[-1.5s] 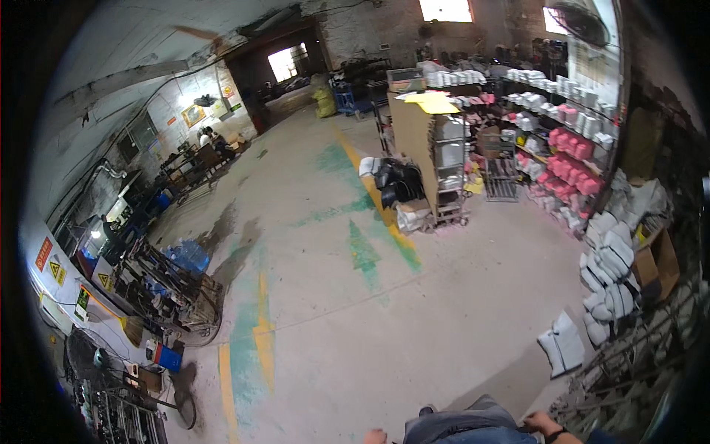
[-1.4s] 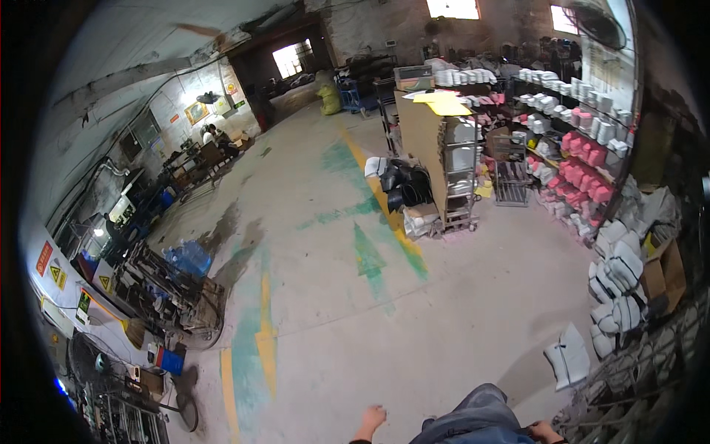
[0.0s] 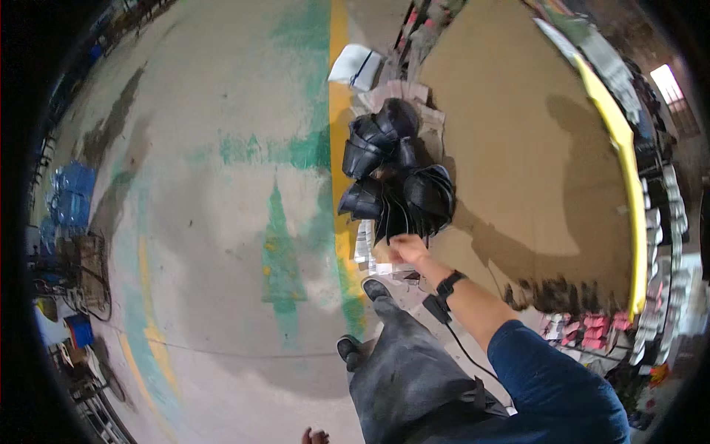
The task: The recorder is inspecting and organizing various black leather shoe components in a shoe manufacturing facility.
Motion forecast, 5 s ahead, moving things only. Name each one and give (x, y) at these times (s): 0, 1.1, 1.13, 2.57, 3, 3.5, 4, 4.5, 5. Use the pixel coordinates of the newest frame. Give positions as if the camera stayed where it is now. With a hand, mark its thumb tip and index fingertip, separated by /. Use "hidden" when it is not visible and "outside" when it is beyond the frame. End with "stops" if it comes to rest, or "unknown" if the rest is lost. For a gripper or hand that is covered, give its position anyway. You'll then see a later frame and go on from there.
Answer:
bundle of black fur-lined shoe uppers: (396, 174) (389, 201) (389, 203) (446, 424) (480, 401) (487, 375) (482, 324) (475, 319) (478, 315)
black-handled scissors: hidden hidden hidden hidden (502, 257) (502, 257) (497, 248) (492, 241) (487, 235)
left hand: (315, 433)/(310, 427) (389, 395)/(386, 395) (391, 396)/(388, 395) outside (520, 399)/(502, 404) (519, 370)/(512, 370) (507, 319)/(501, 323) (501, 298)/(492, 301) (507, 289)/(497, 302)
right hand: (389, 243)/(387, 242) (376, 207)/(374, 204) (378, 209)/(375, 207) (461, 432)/(452, 429) (497, 401)/(487, 405) (508, 376)/(506, 374) (501, 310)/(498, 310) (485, 231)/(481, 228) (481, 227)/(474, 223)

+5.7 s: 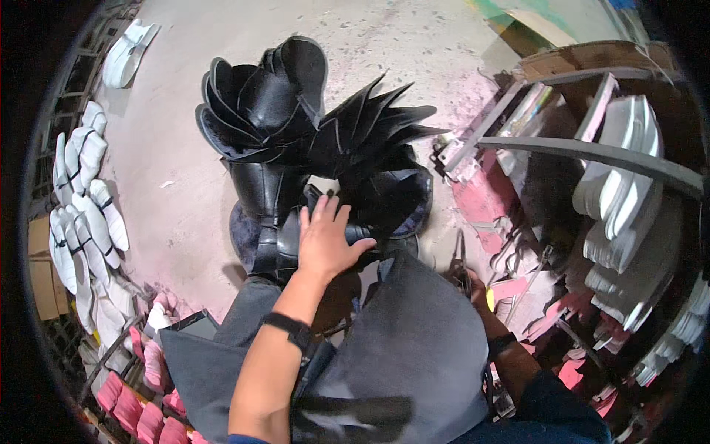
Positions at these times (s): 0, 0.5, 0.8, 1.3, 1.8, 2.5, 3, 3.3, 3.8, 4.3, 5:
bundle of black fur-lined shoe uppers: (319, 166) (319, 166) (319, 166) (319, 166) (319, 166) (317, 168) (308, 163) (299, 190) stops
nested stack of black leather shoe uppers: (266, 100) (266, 100) (266, 100) (266, 100) (266, 100) (277, 89) (272, 88) (239, 94) (239, 94) (239, 94) (227, 110)
black-handled scissors: (459, 266) (377, 249) (346, 245) (338, 234) (340, 206) (315, 173) (302, 157) (351, 143) (458, 243) hidden hidden
left hand: (368, 238)/(345, 207) (360, 276)/(346, 245) (304, 245)/(278, 220) (279, 240)/(250, 209) (296, 201)/(292, 178) (268, 155)/(282, 122) (263, 158)/(271, 122) (235, 179)/(229, 136) (239, 269)/(231, 229) (289, 330)/(279, 285) (241, 308)/(247, 265)
right hand: (462, 281)/(458, 270) (388, 273)/(378, 243) (342, 243)/(353, 244) (345, 244)/(361, 221) (339, 205)/(347, 217) (327, 142)/(312, 170) (307, 132)/(302, 158) (347, 152)/(350, 156) (458, 267)/(463, 251) (350, 149)/(351, 127) (190, 154)/(219, 116)

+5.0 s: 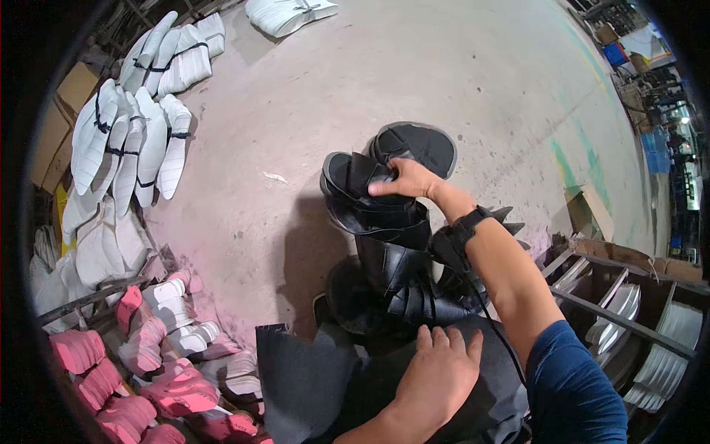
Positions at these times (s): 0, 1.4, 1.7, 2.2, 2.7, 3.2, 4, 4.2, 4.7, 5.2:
nested stack of black leather shoe uppers: (394, 164) (531, 182) (545, 327) (552, 365) (561, 373) (533, 354) (530, 361) (531, 359) (526, 365) (520, 391)
black leather shoe upper: hidden hidden hidden hidden (570, 380) outside outside outside outside (517, 416)
left hand: (459, 360)/(471, 332) (505, 384)/(520, 355) outside outside outside outside outside outside outside outside
right hand: (372, 190)/(389, 166) (581, 244)/(564, 214) (577, 381)/(567, 358) (571, 404)/(559, 390) (567, 413)/(559, 397) (565, 404)/(562, 385) (557, 411)/(554, 396) (553, 411)/(550, 396) (544, 421)/(541, 407) (547, 410)/(543, 394)

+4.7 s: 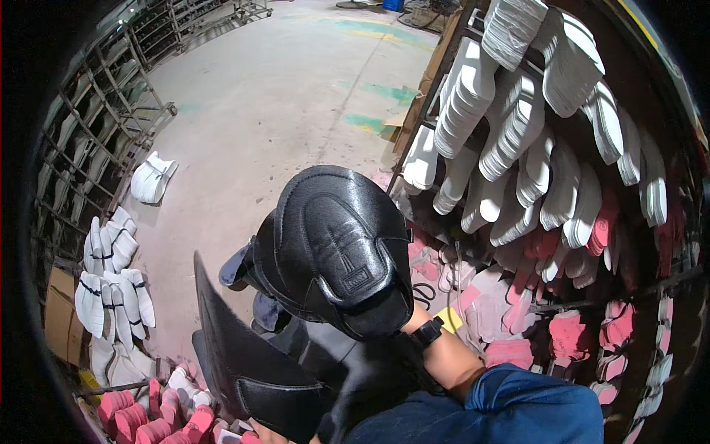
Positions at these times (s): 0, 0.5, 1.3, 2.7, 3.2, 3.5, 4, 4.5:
nested stack of black leather shoe uppers: (335, 250) (329, 264) (322, 262) (298, 293) (287, 300) (284, 299) (273, 310) (273, 308)
black leather shoe upper: (257, 366) (331, 282) (221, 410) (270, 403) stops
black leather shoe upper: hidden hidden hidden (290, 286) (284, 297) (286, 297) (434, 213) (404, 229)
left hand: (306, 422)/(294, 412) (367, 384)/(362, 367) (297, 443)/(276, 443) (249, 338)/(252, 316) (242, 334)/(248, 317) (244, 336)/(242, 315) (236, 341)/(231, 314) (235, 344)/(229, 318)
right hand: (394, 272)/(371, 264) (377, 261)/(355, 254) (395, 257)/(368, 245) (383, 348)/(354, 313) (371, 357)/(367, 349) (371, 341)/(370, 331) (448, 276)/(458, 261) (434, 303)/(437, 297)

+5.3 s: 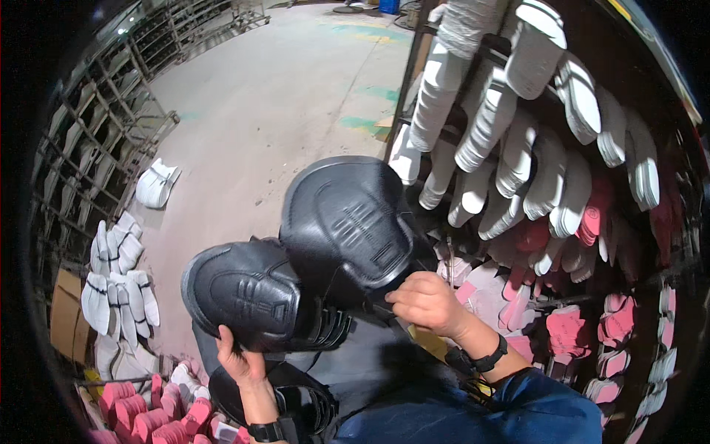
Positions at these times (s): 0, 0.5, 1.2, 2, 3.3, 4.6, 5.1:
nested stack of black leather shoe uppers: (261, 297) (261, 298) (268, 305) (259, 305) (251, 305) (220, 309) (211, 313)
black leather shoe upper: (353, 228) (350, 231) (296, 300) (403, 224) (358, 277) (368, 271) (320, 303)
left hand: (221, 327)/(219, 306) (221, 326)/(219, 304) (217, 326)/(232, 303) (206, 334)/(220, 306) (212, 325)/(227, 301) (174, 342)/(187, 312) (174, 345)/(189, 313)
right hand: (404, 316)/(400, 307) (408, 318)/(403, 309) (365, 359)/(359, 356) (422, 286)/(424, 265) (413, 343)/(404, 339) (420, 335)/(420, 322) (390, 363)/(383, 355)

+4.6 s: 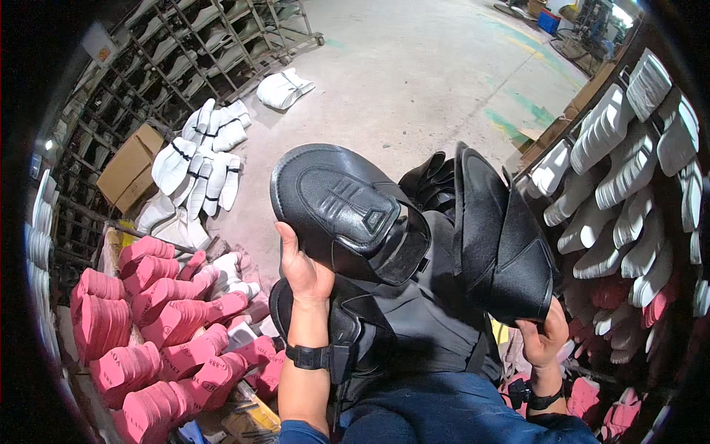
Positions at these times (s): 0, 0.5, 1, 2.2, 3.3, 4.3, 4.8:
nested stack of black leather shoe uppers: (349, 213) (337, 212) (397, 246) (377, 286) (475, 239) (565, 311) (554, 302)
black leather shoe upper: (508, 244) (463, 250) (422, 255) (441, 283) (489, 253) hidden hidden
left hand: (278, 223)/(309, 200) (276, 225)/(309, 203) (371, 261)/(368, 236) (298, 314)/(301, 299) (389, 207)/(417, 208) (349, 224)/(352, 220) (371, 210)/(371, 206)
right hand: (521, 321)/(527, 309) (491, 333)/(496, 322) (436, 327)/(441, 307) (448, 358)/(447, 346) (465, 326)/(474, 276) (537, 314)/(544, 322) (533, 320)/(542, 319)

